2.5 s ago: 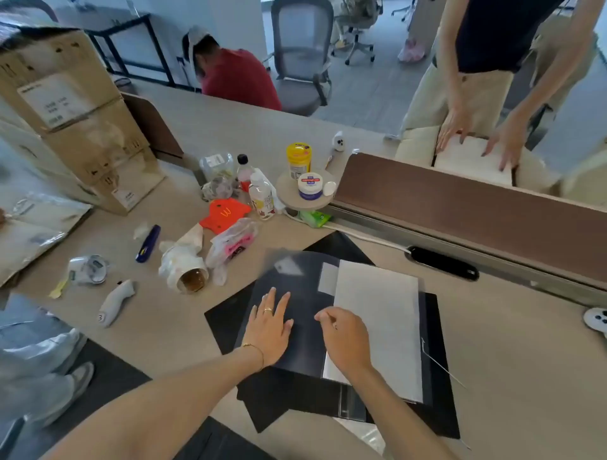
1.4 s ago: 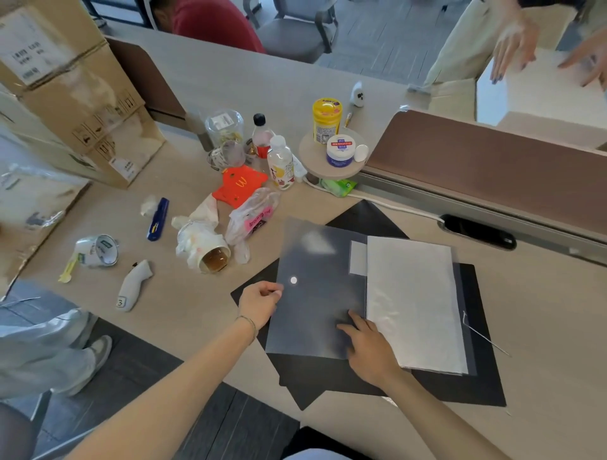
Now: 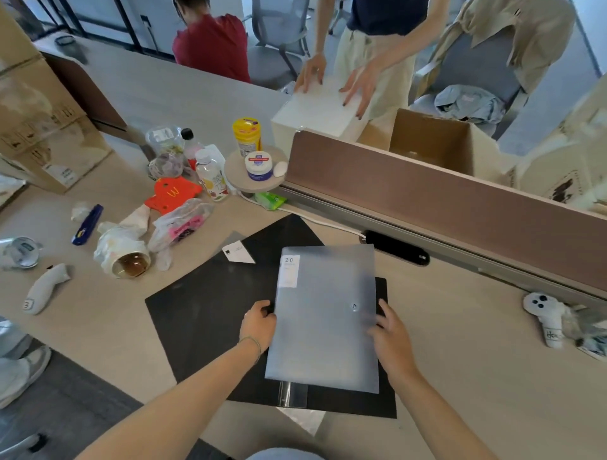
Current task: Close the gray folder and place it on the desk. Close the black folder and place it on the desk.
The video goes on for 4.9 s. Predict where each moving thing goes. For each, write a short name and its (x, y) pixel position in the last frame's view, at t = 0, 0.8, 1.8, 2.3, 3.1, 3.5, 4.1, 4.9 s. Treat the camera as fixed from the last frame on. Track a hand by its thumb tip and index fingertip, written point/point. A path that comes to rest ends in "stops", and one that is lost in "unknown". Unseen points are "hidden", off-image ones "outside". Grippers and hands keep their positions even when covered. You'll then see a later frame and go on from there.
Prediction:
translucent gray folder: (324, 318) (333, 320) (457, 350) (455, 347) (479, 342) stops
black folder with white spine label: (299, 391) (299, 391) (299, 391) (299, 391) (299, 391) (297, 339) stops
left hand: (274, 315)/(270, 303) (306, 296)/(309, 289) (453, 349)/(446, 305) (448, 337)/(443, 304) (271, 327)/(267, 301) (290, 343)/(273, 310) (301, 354)/(276, 315) (307, 352)/(279, 312)
right hand: (366, 324)/(377, 298) (388, 340)/(393, 312) (525, 381)/(528, 352) (516, 375)/(524, 355) (358, 346)/(374, 314) (368, 362)/(381, 336) (382, 338)/(387, 328) (365, 276)/(366, 276)

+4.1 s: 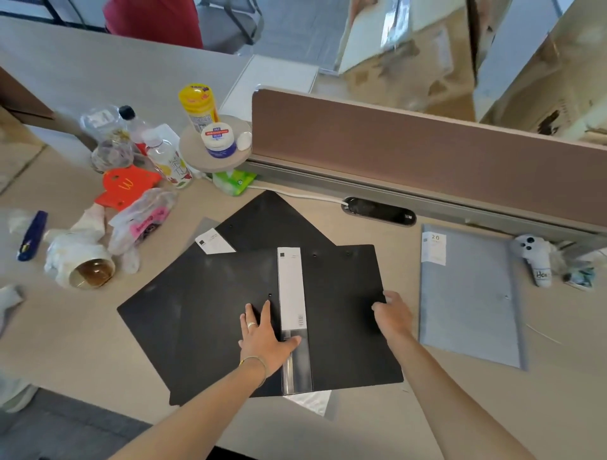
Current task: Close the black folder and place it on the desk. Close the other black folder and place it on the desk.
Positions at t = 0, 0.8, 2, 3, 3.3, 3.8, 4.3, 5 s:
black folder with white spine label: (292, 321) (292, 323) (143, 341) (331, 304) (411, 303) (464, 298) (466, 293) (467, 290)
left hand: (297, 336)/(265, 301) (303, 333)/(268, 297) (77, 342)/(67, 349) (297, 286)/(270, 270) (392, 294)/(367, 258) (450, 293)/(419, 248) (450, 297)/(436, 255) (407, 274)/(405, 244)
right hand: (377, 305)/(381, 294) (352, 245)/(353, 245) (166, 231)/(160, 233) (367, 301)/(391, 256) (447, 305)/(481, 271) (497, 306)/(527, 281) (494, 303)/(519, 284) (443, 286)/(459, 257)

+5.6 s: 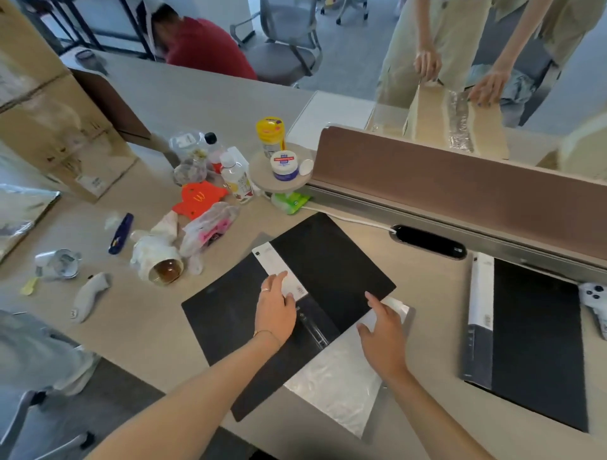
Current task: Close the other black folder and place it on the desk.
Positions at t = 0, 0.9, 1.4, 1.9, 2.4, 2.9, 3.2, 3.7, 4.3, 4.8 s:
black folder with white spine label: (289, 305) (287, 302) (275, 284) (286, 273) (267, 269) (283, 292) (309, 298) (407, 321) (504, 342) (508, 340)
left hand: (292, 292)/(286, 270) (262, 254)/(261, 240) (231, 212)/(231, 198) (229, 220)/(214, 206) (244, 252)/(229, 251) (230, 291)/(226, 277) (258, 289)/(257, 276) (385, 298)/(365, 271) (495, 317)/(474, 292) (499, 310)/(478, 290)
right hand: (358, 325)/(367, 295) (340, 341)/(335, 328) (334, 290)/(333, 289) (331, 273)/(337, 277) (288, 287)/(293, 282) (325, 281)/(324, 262) (350, 293)/(359, 264) (472, 323)/(484, 298) (579, 346)/(597, 332) (581, 344)/(597, 332)

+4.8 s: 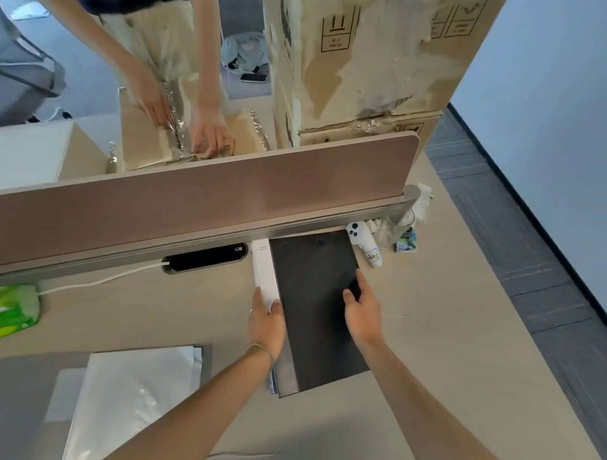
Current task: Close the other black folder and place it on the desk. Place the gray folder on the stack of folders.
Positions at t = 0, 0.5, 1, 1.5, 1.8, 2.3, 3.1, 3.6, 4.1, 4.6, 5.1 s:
black folder with white spine label: (313, 311) (332, 292) stops
translucent gray folder: (85, 408) (85, 408) (85, 408) (85, 408) (109, 432) (115, 430) outside (120, 457) (172, 420) (171, 424) (173, 413)
left hand: (273, 303)/(256, 289) (258, 300)/(246, 282) (138, 375)/(134, 350) outside outside outside outside outside outside/(77, 447) (77, 458)/(70, 457) (59, 444)/(56, 437)
right hand: (347, 292)/(358, 271) (328, 293)/(337, 268) (201, 357)/(201, 324) outside/(47, 436) outside outside outside outside (184, 450)/(195, 393) (197, 443)/(222, 386) (218, 417)/(225, 389)

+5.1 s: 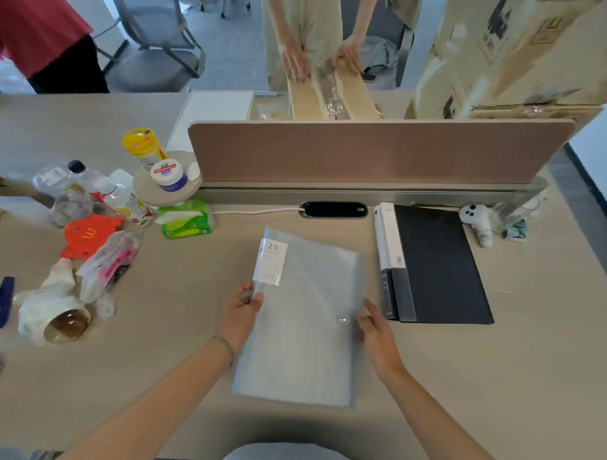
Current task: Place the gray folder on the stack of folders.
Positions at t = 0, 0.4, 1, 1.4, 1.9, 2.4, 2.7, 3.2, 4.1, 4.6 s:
black folder with white spine label: (436, 264) (436, 264) hidden hidden hidden hidden hidden (349, 256) hidden hidden
translucent gray folder: (302, 318) (391, 289) (435, 270) (432, 268) (420, 274) (380, 306) (378, 285) (363, 277) (208, 305) (170, 296)
left hand: (259, 298)/(262, 290) (342, 269)/(342, 266) (400, 258)/(399, 258) (400, 253)/(388, 247) (391, 264)/(378, 257) (370, 287)/(360, 277) (357, 287)/(345, 259) (320, 291)/(318, 277) (178, 286)/(176, 285) (144, 281)/(143, 277)
right hand: (359, 316)/(361, 301) (437, 296)/(447, 269) (468, 274)/(477, 259) (469, 273)/(473, 263) (461, 281)/(454, 269) (423, 317)/(427, 300) (418, 300)/(418, 284) (402, 279)/(397, 278) (257, 289)/(252, 276) (202, 280)/(209, 268)

